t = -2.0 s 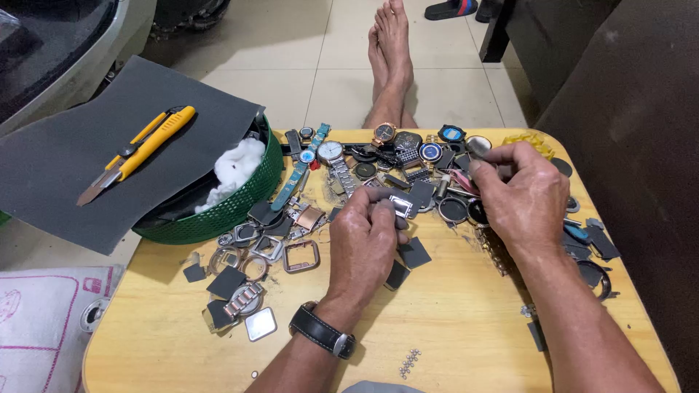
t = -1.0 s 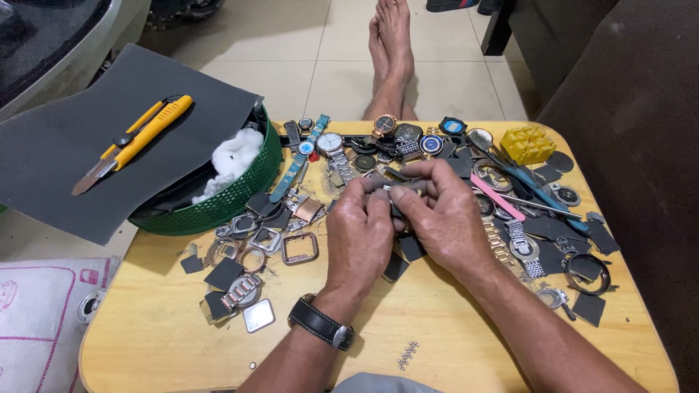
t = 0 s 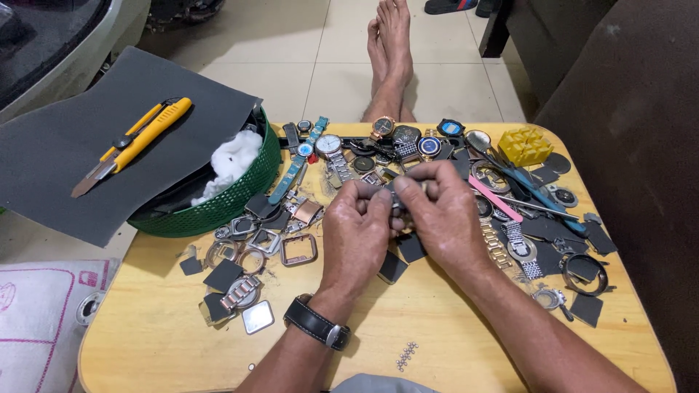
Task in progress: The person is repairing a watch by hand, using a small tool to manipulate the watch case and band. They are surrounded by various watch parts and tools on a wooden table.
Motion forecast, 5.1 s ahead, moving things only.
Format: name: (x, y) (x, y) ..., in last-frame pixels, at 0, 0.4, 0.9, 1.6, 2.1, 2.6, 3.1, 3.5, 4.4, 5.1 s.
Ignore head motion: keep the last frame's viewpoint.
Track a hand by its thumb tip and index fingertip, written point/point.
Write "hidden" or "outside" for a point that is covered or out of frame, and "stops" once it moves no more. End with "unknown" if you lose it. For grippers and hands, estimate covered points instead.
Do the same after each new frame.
small rectangular silver watch case: (395, 200) (396, 198) (394, 199) (397, 203) (391, 195) (384, 192) (383, 193) (385, 192) (399, 195) (401, 196)
silver watch with metal link band: (521, 249) (521, 249) (521, 249) (521, 249) (521, 249) (521, 249) (521, 249) (521, 249) hidden (497, 230)
small dark sandpaper scrap: (394, 189) (394, 187) (392, 189) (394, 189) (395, 187) (389, 190) (388, 190) (389, 189) (414, 241) (414, 241)
left hand: (380, 194)/(385, 196) (382, 194)/(387, 195) (381, 192)/(387, 194) (383, 193)/(389, 193) (385, 200)/(392, 180) (378, 196)/(388, 176) (378, 197)/(390, 181) (376, 196)/(388, 178) (386, 200)/(398, 188) (386, 200)/(400, 191)
right hand: (401, 182)/(409, 176) (406, 179)/(414, 169) (399, 184)/(407, 172) (397, 182)/(396, 171) (403, 180)/(408, 170) (396, 186)/(404, 170) (394, 188)/(404, 170) (402, 183)/(406, 171) (442, 229)/(455, 225) (483, 241)/(504, 230)

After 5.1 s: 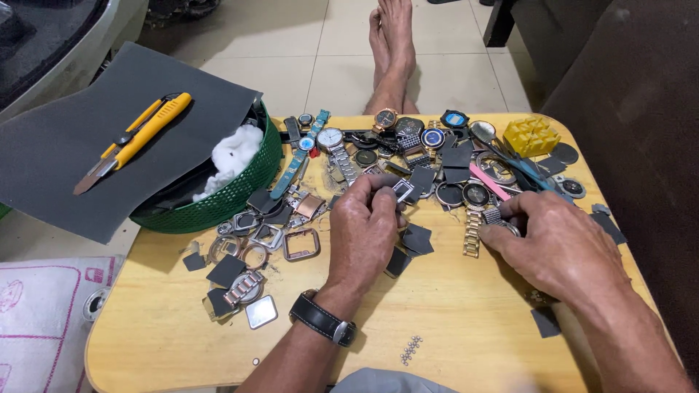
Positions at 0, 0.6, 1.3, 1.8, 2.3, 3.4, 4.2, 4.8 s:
small rectangular silver watch case: (402, 190) (399, 189) (380, 180) (358, 174) (358, 174) hidden hidden hidden
silver watch with metal link band: (500, 223) (501, 193) stops
dark sandpaper piece with tan backing: hidden (503, 236) (501, 230) (414, 227) (402, 206) (394, 197) (404, 183) (411, 190)
left hand: (387, 194)/(401, 185) (385, 195)/(399, 183) (371, 185)/(376, 171) (355, 184)/(359, 166) (350, 185)/(359, 168) (366, 174)/(384, 192) (391, 194)/(401, 204) (393, 201)/(405, 197)
right hand: (486, 234)/(508, 223) (514, 181)/(516, 175) (508, 237)/(518, 238) (417, 228)/(411, 225) (409, 211)/(407, 203) (411, 200)/(409, 190) (413, 198)/(413, 186) (412, 201)/(412, 185)

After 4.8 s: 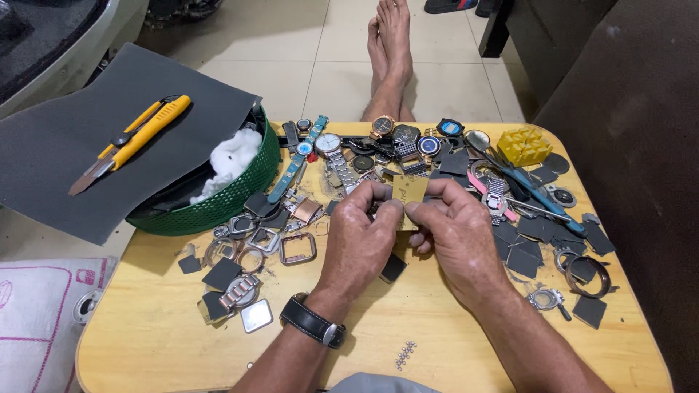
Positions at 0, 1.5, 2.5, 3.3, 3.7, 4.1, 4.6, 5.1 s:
dark sandpaper piece with tan backing: (408, 196) (418, 210) (407, 211) (401, 193) (412, 192) (406, 197) (420, 195) (415, 198)
left hand: (391, 207)/(402, 203) (396, 206)/(403, 194) (393, 203)/(402, 206) (391, 199)/(402, 209) (380, 209)/(381, 172) (379, 197)/(373, 171) (357, 188)/(358, 165) (367, 197)/(364, 178)
right hand: (410, 208)/(410, 192) (436, 198)/(413, 190) (410, 200)/(406, 207) (408, 190)/(410, 186) (428, 180)/(425, 185) (411, 189)/(411, 190) (431, 185)/(431, 187) (419, 193)/(419, 195)

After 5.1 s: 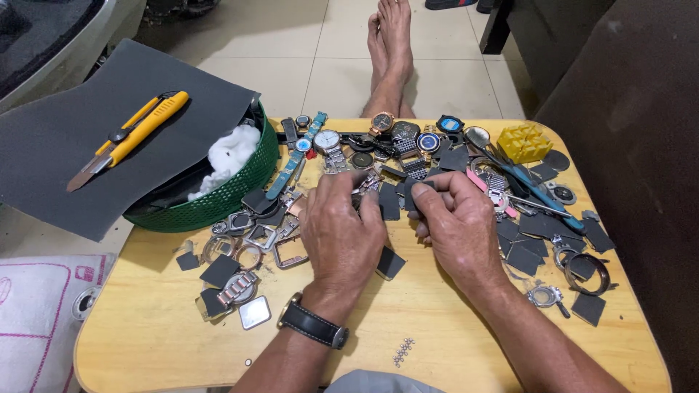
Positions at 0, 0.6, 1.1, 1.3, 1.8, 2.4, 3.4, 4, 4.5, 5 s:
small rectangular silver watch case: hidden hidden hidden hidden hidden hidden (435, 196) (446, 193) (413, 206) hidden
dark sandpaper piece with tan backing: (415, 194) (415, 194) (413, 195) (411, 194) (412, 194) (421, 187) (440, 174) (450, 166) (416, 178) (403, 198)
dark square pad with pale edge: (389, 263) (389, 263) (389, 263) (389, 263) (389, 263) (389, 263) hidden hidden (377, 192) hidden
left hand: (367, 193)/(364, 174) (368, 206)/(354, 201) (370, 208)/(355, 199) (370, 207)/(356, 200) (371, 204)/(356, 200) (390, 189)/(392, 180) (439, 266)/(422, 260) (444, 250)/(440, 248) (389, 201)/(386, 205) (400, 216)/(410, 195)
right hand: (419, 189)/(419, 191) (418, 189)/(418, 192) (418, 192)/(418, 192) (419, 191)/(418, 192) (417, 191)/(416, 192) (435, 178)/(430, 176) (449, 169)/(446, 161) (465, 162)/(462, 158) (424, 171)/(422, 164) (404, 191)/(417, 169)

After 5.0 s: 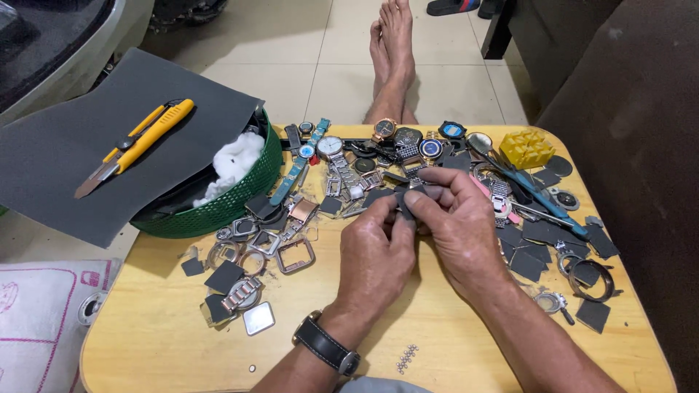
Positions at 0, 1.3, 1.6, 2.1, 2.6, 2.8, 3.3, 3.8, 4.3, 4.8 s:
dark sandpaper piece with tan backing: (406, 203) (418, 191) (422, 189) (411, 199) (411, 199) (420, 191) (408, 198) (410, 195) stops
left hand: (403, 221)/(413, 200) (408, 219)/(419, 218) (410, 219)/(421, 218) (406, 219)/(419, 222) (405, 219)/(419, 220) (408, 219)/(420, 222) (405, 218)/(418, 222) (400, 215)/(415, 218) stops
right hand: (407, 197)/(419, 175) (422, 189)/(434, 171) (430, 183)/(438, 169) (419, 193)/(438, 168) (417, 195)/(435, 169) (428, 185)/(437, 170) (416, 193)/(426, 180) (417, 193)/(429, 170) (417, 186)/(427, 181) (419, 193)/(430, 175)

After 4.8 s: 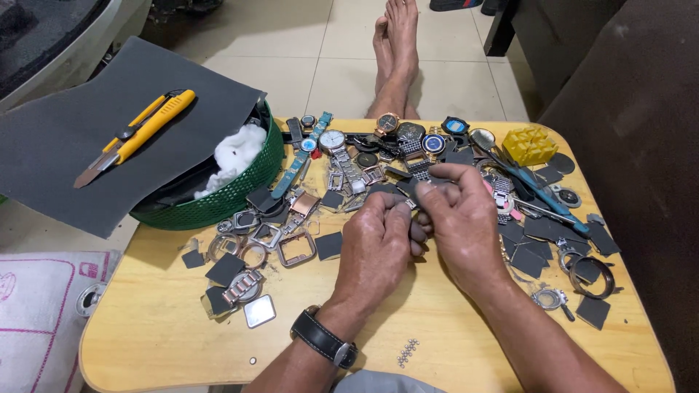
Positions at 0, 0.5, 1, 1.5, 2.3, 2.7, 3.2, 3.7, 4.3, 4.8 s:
right hand: (421, 187)/(431, 169) (423, 181)/(437, 169) (424, 183)/(432, 170) (422, 182)/(433, 170) (411, 189)/(432, 165) (424, 182)/(438, 170) (405, 196)/(425, 170) (412, 200)/(421, 174) (410, 203)/(422, 172) (423, 186)/(433, 171)

